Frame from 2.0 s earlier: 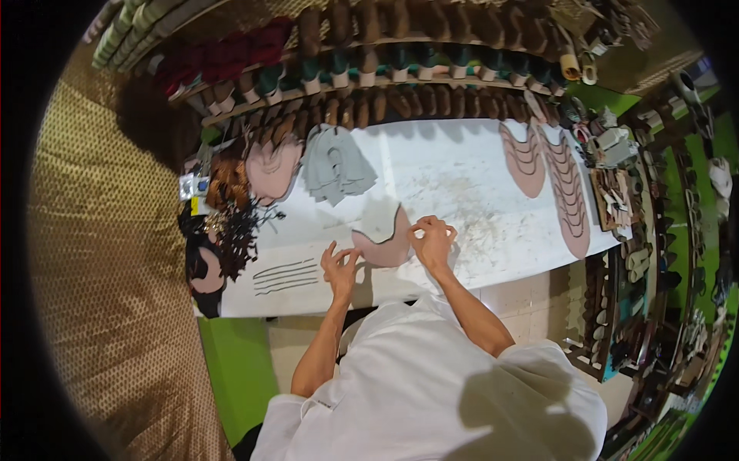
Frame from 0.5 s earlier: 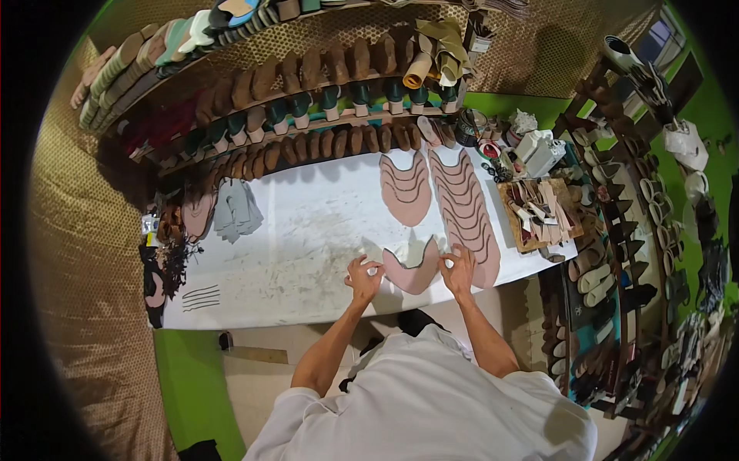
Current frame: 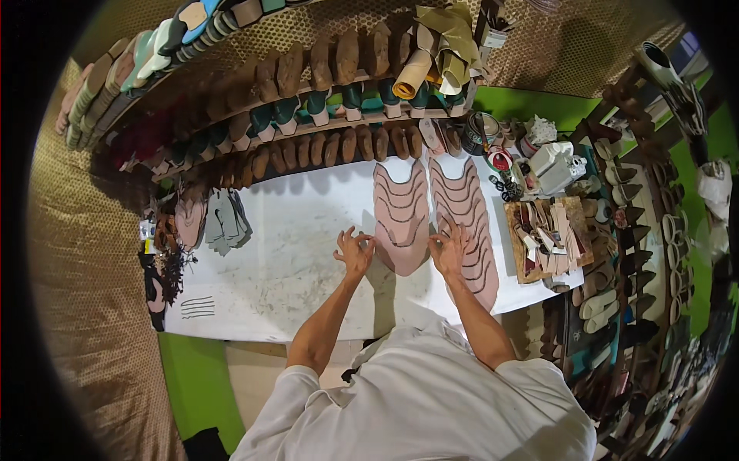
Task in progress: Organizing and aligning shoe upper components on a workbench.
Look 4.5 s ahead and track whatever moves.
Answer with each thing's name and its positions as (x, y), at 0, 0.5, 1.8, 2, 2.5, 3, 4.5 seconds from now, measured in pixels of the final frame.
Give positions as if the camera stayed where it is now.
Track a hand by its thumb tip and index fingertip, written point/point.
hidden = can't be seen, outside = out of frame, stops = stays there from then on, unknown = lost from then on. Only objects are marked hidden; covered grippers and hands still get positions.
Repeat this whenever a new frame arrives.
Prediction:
pink U-shaped shoe upper: (189, 227) (189, 227) (189, 227) (189, 227) (189, 227) (189, 227) (143, 198)
left hand: (375, 243)/(371, 240) (377, 231)/(373, 231) (365, 261)/(350, 243) (334, 282)/(315, 264) (247, 343)/(228, 335) (220, 336)/(203, 325) (205, 252)/(200, 235)
right hand: (429, 242)/(431, 239) (428, 232)/(431, 230) (387, 252)/(394, 233) (356, 269)/(362, 253) (270, 311)/(271, 300) (225, 274)/(222, 268) (167, 191)/(166, 187)

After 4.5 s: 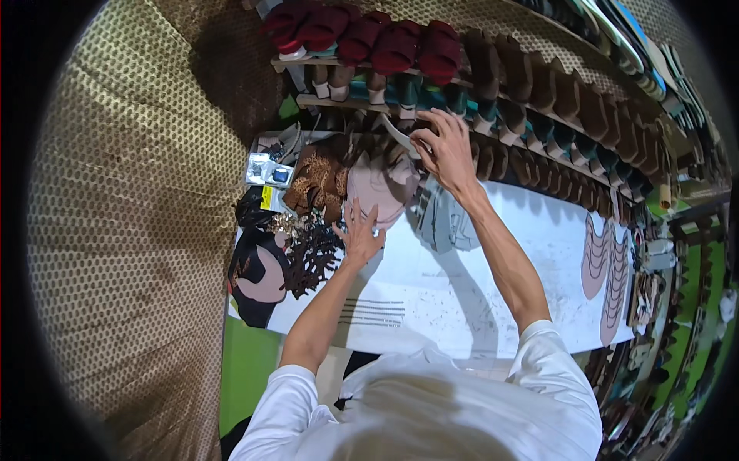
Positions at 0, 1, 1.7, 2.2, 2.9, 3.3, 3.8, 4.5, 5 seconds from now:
pink U-shaped shoe upper: (400, 137) (442, 337) (457, 339) (457, 339) (457, 339) (455, 328) (450, 323) (436, 321) (436, 321)
thin black trim strip: (376, 302) (376, 302) (394, 302) (440, 318) (454, 325) (462, 328) (463, 329) (451, 316) (455, 311)
left hand: (382, 233)/(376, 208) (361, 307)/(360, 287) (393, 298)/(394, 287) (408, 308)/(405, 304) (407, 300)/(419, 292) stops
right hand: (417, 144)/(418, 136) (444, 333)/(447, 327) (405, 295)/(405, 291) (460, 323)/(462, 321) (489, 334)/(491, 329) (421, 311)/(422, 306) (424, 313)/(425, 310) (439, 294)/(442, 294) (429, 293)/(434, 292)

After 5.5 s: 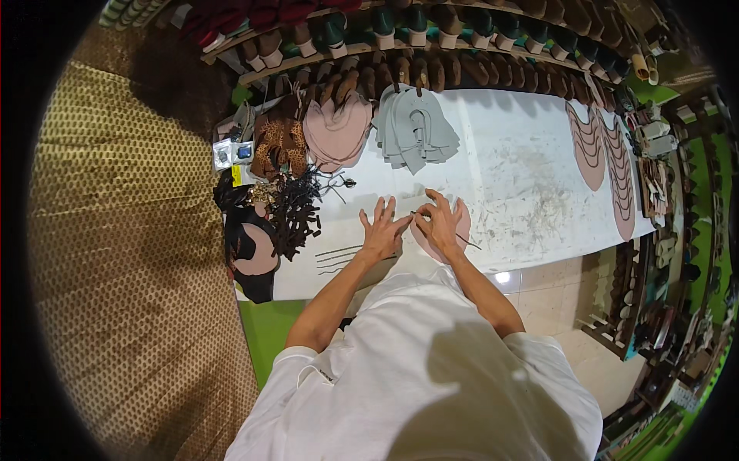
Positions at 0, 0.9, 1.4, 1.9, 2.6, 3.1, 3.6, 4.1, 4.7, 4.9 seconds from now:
thin black trim strip: (446, 228) (447, 227) (431, 218) (431, 221) stops
left hand: (396, 236)/(412, 217) (399, 231)/(413, 213) (405, 229)/(412, 212) (406, 232)/(413, 212) (405, 230)/(417, 215) (407, 229)/(419, 215) (408, 231)/(420, 216) stops
right hand: (416, 217)/(420, 214) (417, 217)/(421, 215) (431, 220)/(434, 215) (431, 224)/(434, 222) (429, 223)/(433, 223) (427, 226)/(432, 226) (427, 226)/(432, 226) (426, 227)/(430, 225) (433, 230)/(435, 229) (432, 230)/(434, 231)

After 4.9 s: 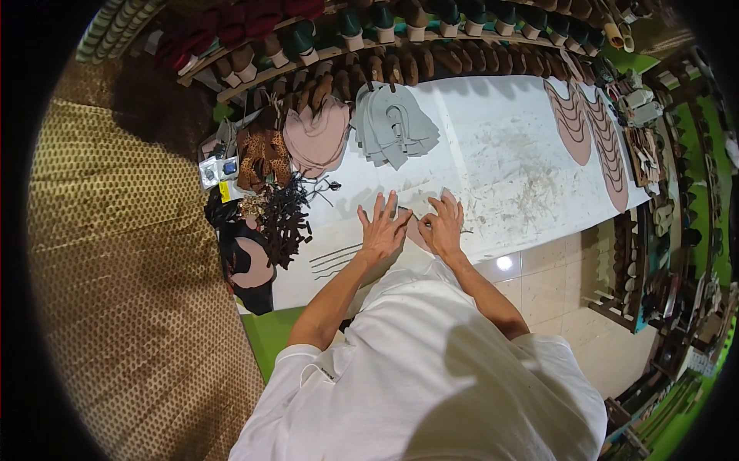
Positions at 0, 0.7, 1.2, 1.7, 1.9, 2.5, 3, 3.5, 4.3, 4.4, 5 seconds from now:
thin black trim strip: (420, 219) (417, 218) (415, 218) (417, 218) (417, 219) (422, 222) (422, 224) (425, 226) (436, 226) stops
left hand: (403, 230)/(411, 212) (401, 230)/(411, 212) (402, 230)/(410, 213) (405, 227)/(413, 212) (406, 230)/(414, 217) (409, 234)/(415, 216) (405, 235)/(417, 222) stops
right hand: (422, 224)/(424, 224) (419, 223)/(424, 221) (418, 224)/(422, 221) (419, 223)/(423, 220) (419, 223)/(422, 220) (426, 228)/(428, 225) (426, 230)/(427, 226) (426, 231)/(428, 224) (451, 232)/(454, 230) (450, 231)/(454, 228) (446, 226)/(449, 222)

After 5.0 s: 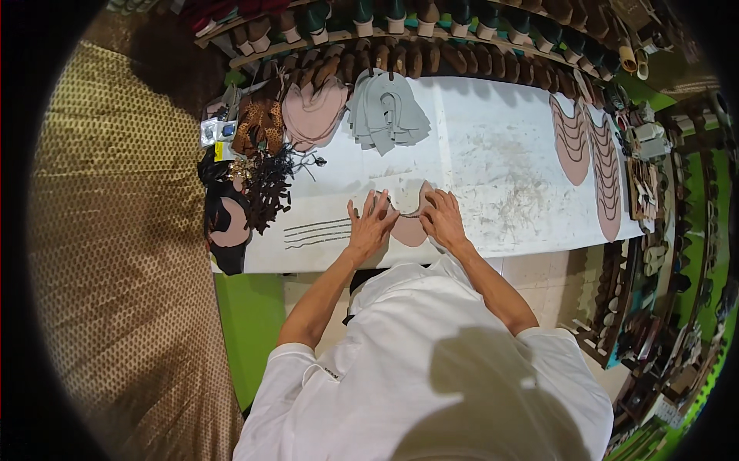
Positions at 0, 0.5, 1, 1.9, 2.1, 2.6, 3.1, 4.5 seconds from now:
left hand: (387, 228)/(398, 214) (386, 230)/(400, 212) (391, 231)/(404, 214) (399, 233)/(408, 214) (403, 236)/(409, 216) (407, 233)/(408, 213) (407, 234)/(409, 214) (409, 233)/(415, 213)

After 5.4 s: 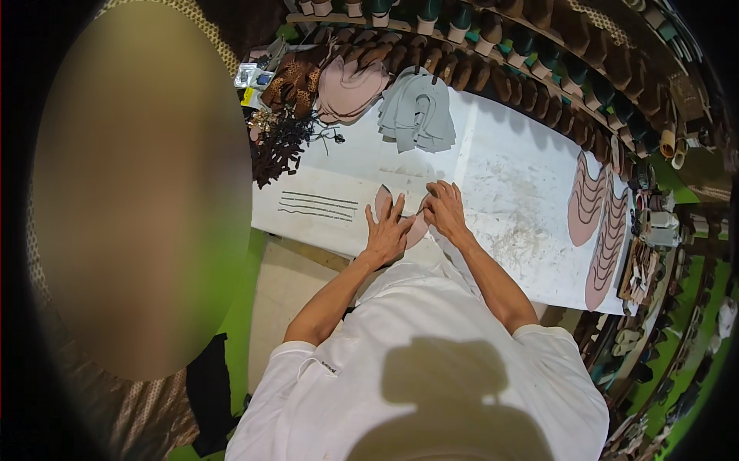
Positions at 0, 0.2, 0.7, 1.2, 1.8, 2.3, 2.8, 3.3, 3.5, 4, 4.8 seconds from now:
thin black trim strip: (416, 213) (417, 212) (418, 212) (419, 209) (420, 206) (420, 205) (419, 205) (421, 202) stops
left hand: (402, 235)/(413, 219) (403, 234)/(415, 217) (402, 235)/(417, 218) (404, 235)/(418, 215) (405, 234)/(420, 212) (404, 234)/(418, 213) (404, 234)/(420, 211) (405, 233)/(421, 206) stops
right hand: (428, 211)/(428, 208) (429, 211)/(426, 208) (426, 208)/(426, 205) (425, 206)/(425, 205) (428, 211)/(429, 206) (427, 204)/(427, 202) (426, 203)/(428, 200) (428, 201)/(431, 199) (426, 200)/(431, 199) (429, 198)/(434, 197) (433, 195)/(437, 193)

